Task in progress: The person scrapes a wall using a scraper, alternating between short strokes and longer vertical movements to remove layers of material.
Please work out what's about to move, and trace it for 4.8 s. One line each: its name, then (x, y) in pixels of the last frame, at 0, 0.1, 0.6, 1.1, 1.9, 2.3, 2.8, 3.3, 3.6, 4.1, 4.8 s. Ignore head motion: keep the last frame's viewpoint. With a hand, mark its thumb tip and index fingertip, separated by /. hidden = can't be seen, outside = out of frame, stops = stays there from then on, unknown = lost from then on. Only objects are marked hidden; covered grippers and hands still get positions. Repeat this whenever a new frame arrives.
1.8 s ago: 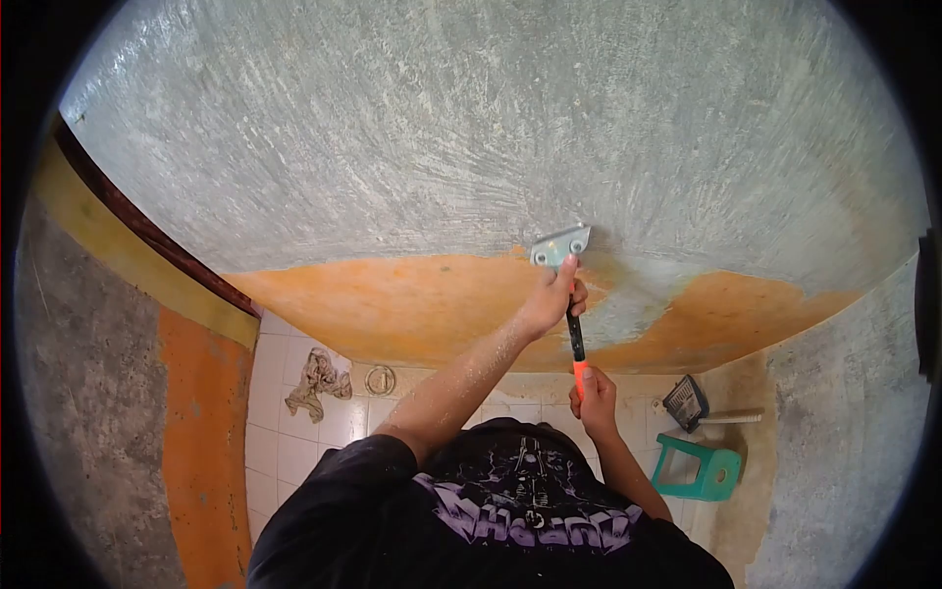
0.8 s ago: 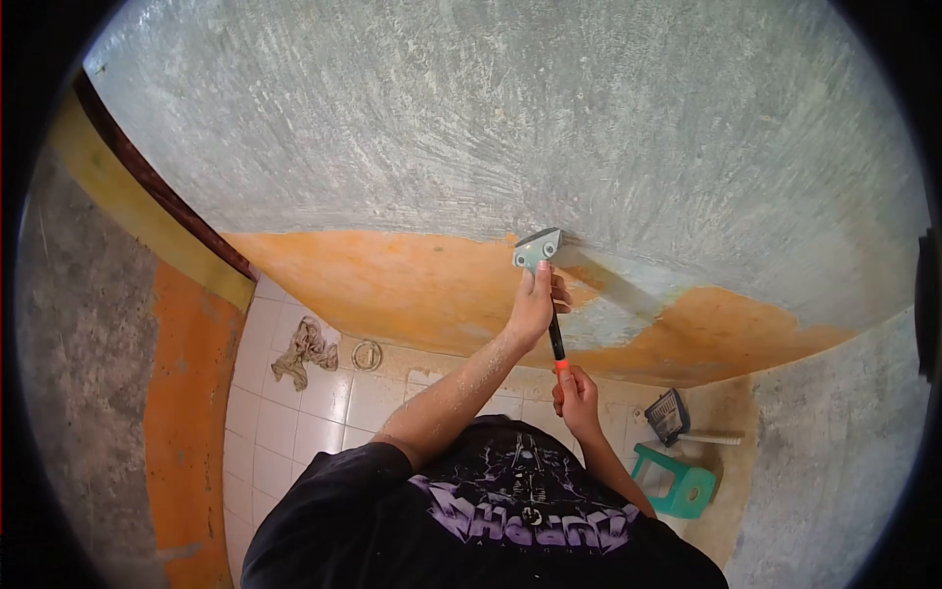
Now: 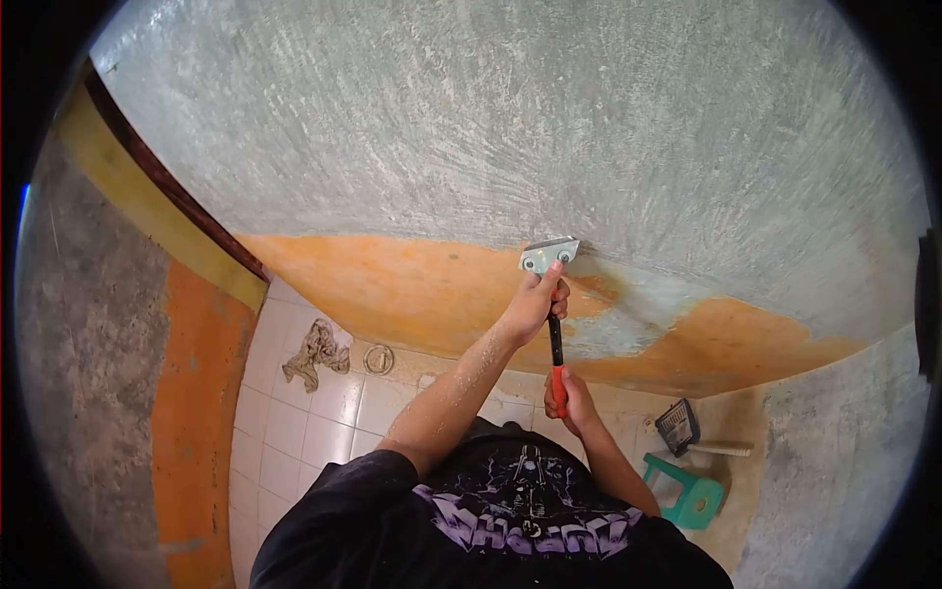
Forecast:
left hand: (555, 261)/(564, 279) (545, 258)/(557, 279) (551, 264)/(556, 287) (552, 272)/(553, 294) (552, 271)/(553, 291) (556, 264)/(556, 288) (556, 262)/(561, 287) (553, 265)/(555, 293) stops
right hand: (568, 366)/(550, 386) (561, 369)/(544, 387) (549, 373)/(527, 390) stops

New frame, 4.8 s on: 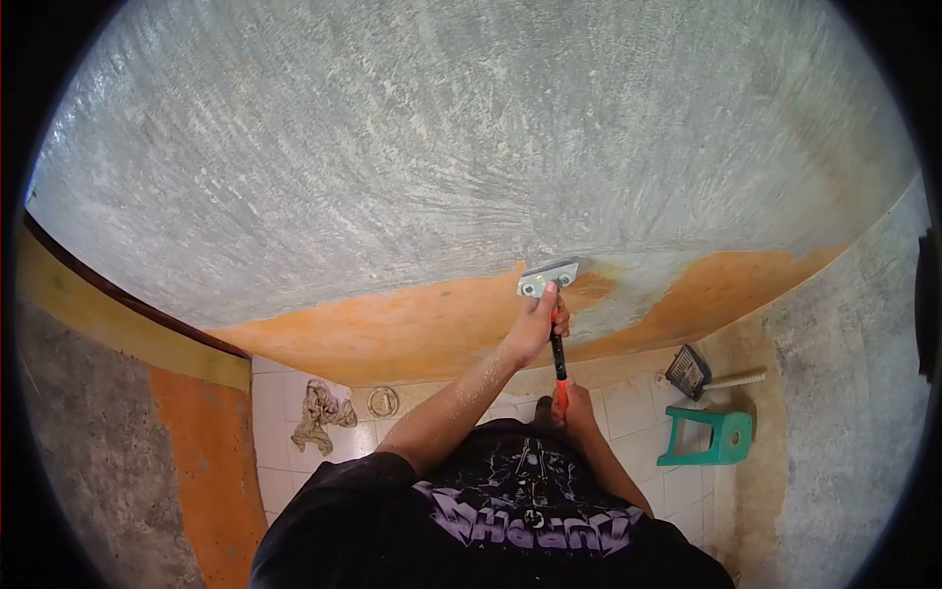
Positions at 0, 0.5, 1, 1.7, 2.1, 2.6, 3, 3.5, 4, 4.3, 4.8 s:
left hand: (551, 283)/(558, 309) (550, 279)/(559, 304) (554, 275)/(563, 303) (552, 277)/(560, 305) (551, 263)/(561, 291) (549, 279)/(558, 307) (549, 278)/(561, 305) (546, 274)/(558, 301) (541, 270)/(555, 299) (536, 268)/(554, 295) (540, 277)/(558, 303)
right hand: (571, 375)/(557, 399) (575, 372)/(561, 398) (579, 369)/(564, 397) (577, 369)/(564, 396) (576, 364)/(562, 392) (574, 375)/(564, 402) (580, 376)/(569, 403) (577, 373)/(566, 400) (579, 369)/(571, 396) (577, 368)/(570, 396) (581, 374)/(577, 402)

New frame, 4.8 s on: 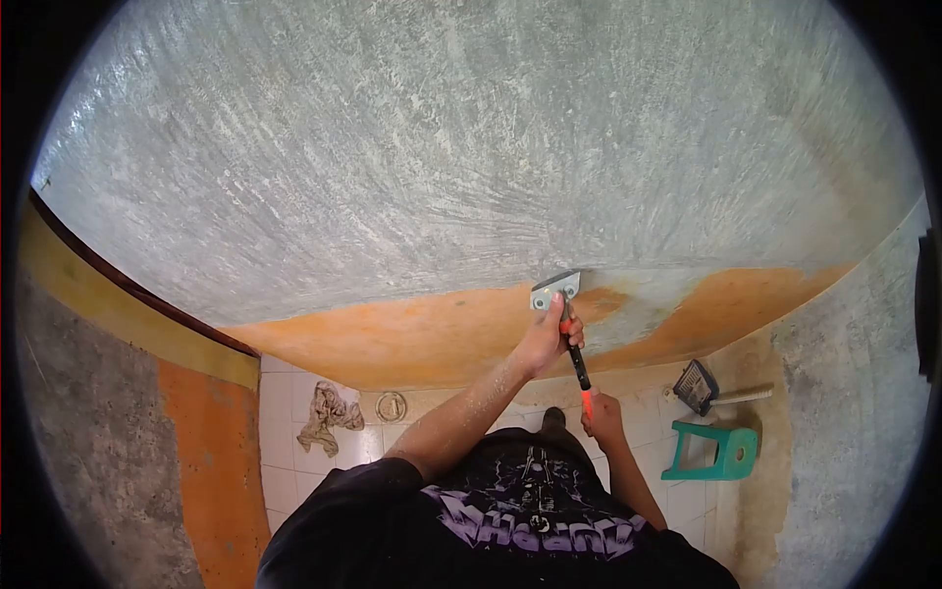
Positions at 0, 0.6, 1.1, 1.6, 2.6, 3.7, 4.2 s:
metal scraper with orange and black handle: (574, 349) (573, 348) (571, 341) (558, 337) (582, 339) (615, 342) (609, 340)
left hand: (554, 290)/(571, 316) (555, 290)/(571, 316) (549, 284)/(568, 311) (520, 284)/(550, 308) (528, 291)/(566, 300) (578, 294)/(599, 309) (567, 296)/(593, 311)
right hand: (591, 386)/(585, 414) (592, 387)/(585, 414) (597, 380)/(594, 406) (592, 382)/(593, 404) (615, 384)/(621, 388) (650, 378)/(637, 384) (649, 376)/(643, 382)

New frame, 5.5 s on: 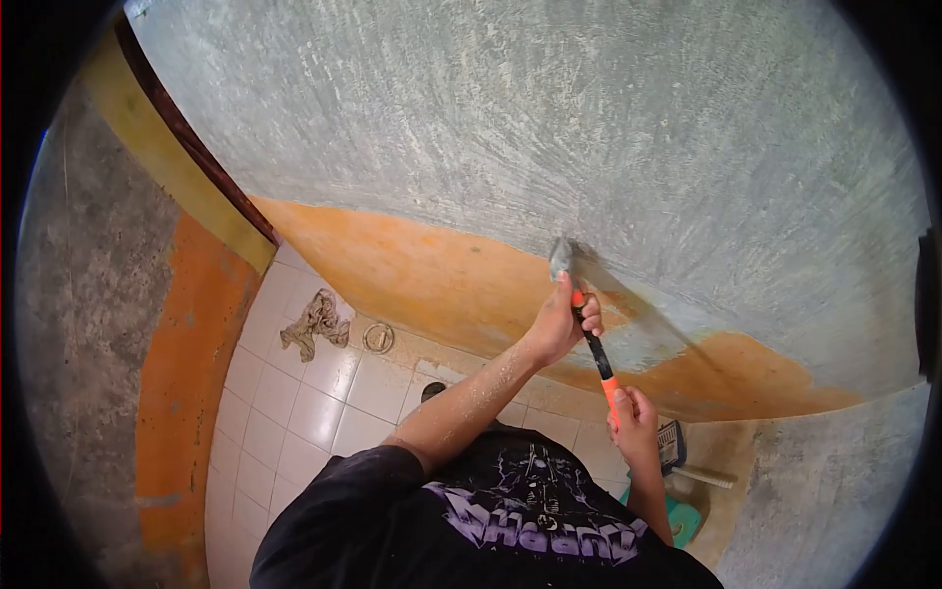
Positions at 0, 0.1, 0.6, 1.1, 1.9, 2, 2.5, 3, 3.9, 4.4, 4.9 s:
metal scraper with orange and black handle: (590, 334) (570, 325) (554, 321) (559, 324) (533, 316) (523, 314) (532, 316) (518, 312) (503, 308) (506, 308) (495, 301)
left hand: (557, 268)/(584, 292) (534, 262)/(562, 285) (519, 261)/(547, 280) (524, 259)/(552, 278) (495, 251)/(526, 270) (487, 250)/(518, 269) (498, 250)/(528, 270) (479, 246)/(509, 265) (470, 243)/(501, 261) (466, 243)/(498, 258) (452, 236)/(484, 255)
right hand: (617, 391)/(609, 398) (599, 383)/(594, 390) (584, 379)/(578, 386) (589, 380)/(583, 388) (565, 373)/(562, 380) (555, 371)/(553, 377) (566, 372)/(562, 380) (551, 366)/(548, 374) (530, 368)/(530, 372) (533, 364)/(533, 369) (525, 355)/(526, 363)

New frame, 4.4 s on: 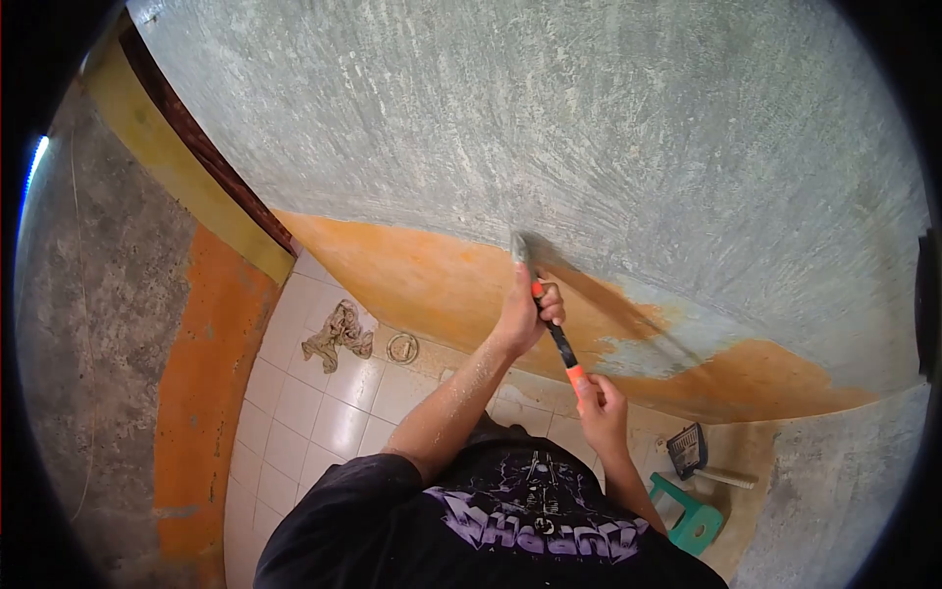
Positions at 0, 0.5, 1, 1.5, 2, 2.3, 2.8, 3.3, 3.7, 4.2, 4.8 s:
metal scraper with orange and black handle: (553, 325) (543, 319) (537, 321) (550, 323) (541, 323) (533, 323) (530, 320) (535, 322) (534, 318) (519, 314) (495, 301)
left hand: (514, 261)/(546, 277) (499, 254)/(531, 274) (502, 259)/(530, 278) (511, 265)/(538, 280) (507, 260)/(531, 281) (500, 259)/(524, 282) (497, 257)/(521, 279) (498, 258)/(524, 279) (497, 256)/(525, 277) (482, 253)/(511, 271) (456, 245)/(488, 259)
right hand: (580, 379)/(578, 383) (573, 371)/(572, 377) (564, 378)/(560, 375) (579, 378)/(572, 373) (565, 381)/(562, 376) (556, 384)/(555, 380) (555, 380)/(553, 377) (560, 384)/(560, 381) (560, 376)/(559, 375) (546, 375)/(549, 373) (528, 360)/(531, 360)

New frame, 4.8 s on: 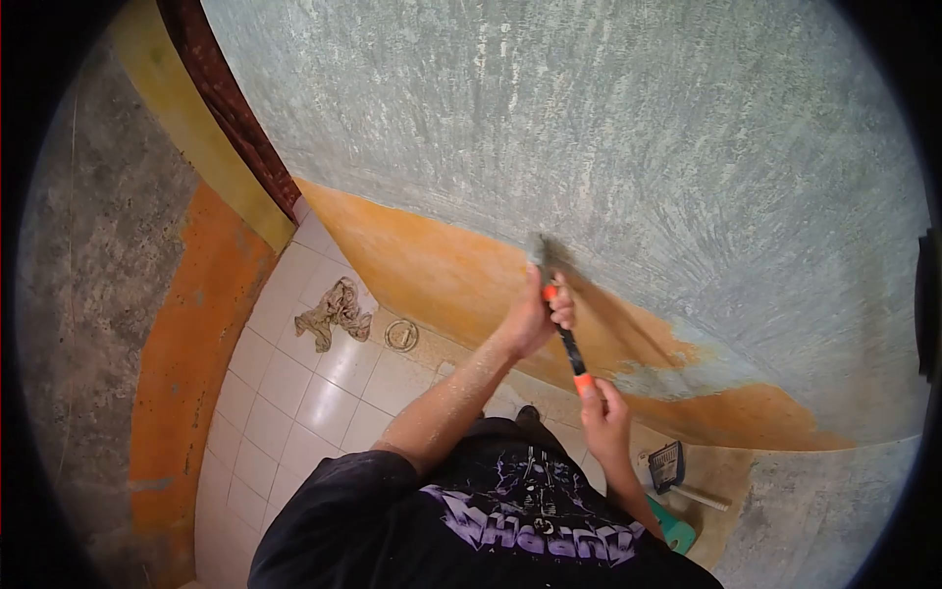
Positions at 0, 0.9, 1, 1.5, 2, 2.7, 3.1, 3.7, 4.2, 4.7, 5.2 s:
metal scraper with orange and black handle: (564, 328) (511, 301) (512, 302) (592, 351) (691, 405) (701, 399) (697, 399) (690, 396) (690, 393) (687, 395) (664, 383)
left hand: (533, 263)/(565, 285) (468, 240)/(502, 251) (469, 240)/(503, 253) (576, 282)/(593, 310) (694, 346)/(699, 369) (694, 350)/(706, 365) (693, 348)/(703, 364) (682, 340)/(692, 359) (677, 336)/(693, 353) (676, 335)/(691, 356) (649, 321)/(669, 342)
right hand: (588, 390)/(586, 388) (537, 359)/(540, 357) (536, 360)/(536, 357) (604, 406)/(593, 399) (691, 452)/(681, 438) (709, 441)/(698, 429) (702, 441)/(693, 430) (692, 438)/(684, 430) (696, 439)/(687, 430) (692, 440)/(684, 434) (673, 431)/(667, 423)

